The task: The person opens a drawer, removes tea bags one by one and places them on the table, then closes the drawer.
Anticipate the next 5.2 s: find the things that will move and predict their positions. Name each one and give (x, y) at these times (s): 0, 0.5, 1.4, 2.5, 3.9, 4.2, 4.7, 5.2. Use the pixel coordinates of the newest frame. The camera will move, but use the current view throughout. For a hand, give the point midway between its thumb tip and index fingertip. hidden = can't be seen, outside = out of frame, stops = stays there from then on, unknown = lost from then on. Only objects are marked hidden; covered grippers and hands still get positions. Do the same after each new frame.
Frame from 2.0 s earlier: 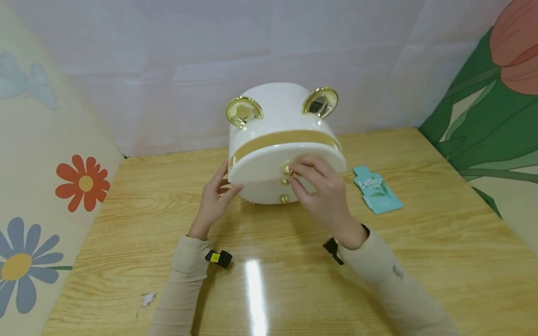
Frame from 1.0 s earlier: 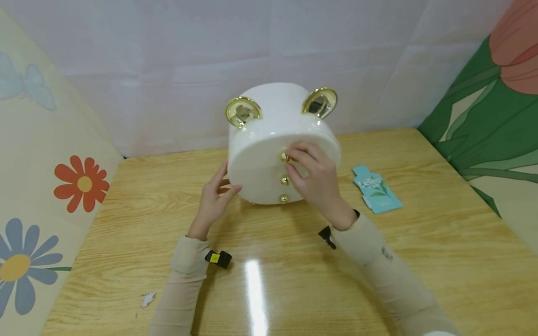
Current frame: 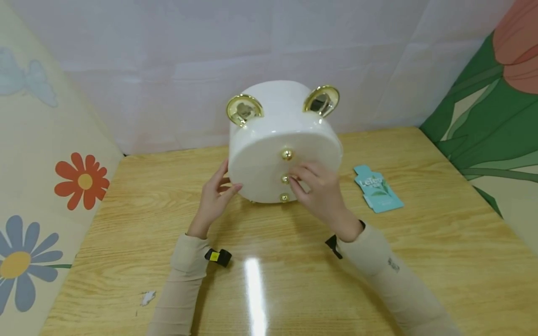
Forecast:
white rectangular middle drawer with gold knob: (285, 176) (285, 176) (285, 176) (287, 181) (290, 188) (290, 188) (291, 191) (293, 195)
right hand: (300, 175) (296, 181) (295, 181) (298, 189) (301, 206) (301, 204) (301, 211) (304, 217)

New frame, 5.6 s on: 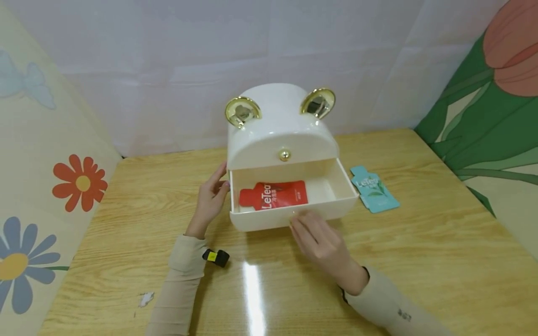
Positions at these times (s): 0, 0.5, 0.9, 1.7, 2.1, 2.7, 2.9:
right hand: (303, 222) (302, 231) (303, 233) (333, 190) (316, 197) (299, 207) (296, 207)

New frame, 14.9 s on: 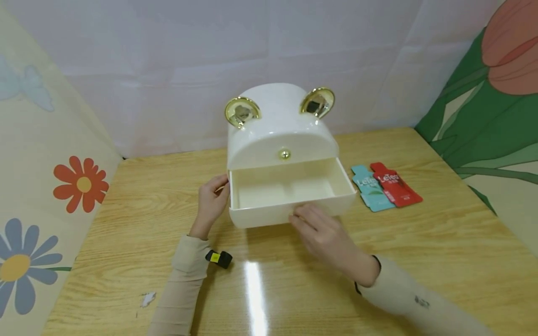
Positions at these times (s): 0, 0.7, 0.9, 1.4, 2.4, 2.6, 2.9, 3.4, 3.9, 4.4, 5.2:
white rectangular middle drawer with gold knob: (290, 196) (288, 187) (287, 186) (285, 181) stops
right hand: (305, 221) (300, 204) (298, 201) (296, 192) (294, 181) (295, 181) (296, 184) (295, 201) stops

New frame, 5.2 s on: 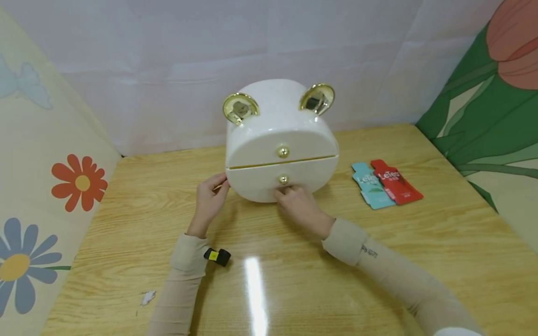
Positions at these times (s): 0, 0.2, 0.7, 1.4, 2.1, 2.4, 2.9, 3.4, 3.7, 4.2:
white curved bottom drawer with gold knob: (281, 193) (281, 194) (281, 194) (283, 197) (284, 201) (287, 203) (290, 209) (291, 213) stops
right hand: (293, 199) (293, 199) (293, 200) (294, 204) (297, 213) (300, 217) (303, 225) (308, 232) (308, 234) (309, 240)

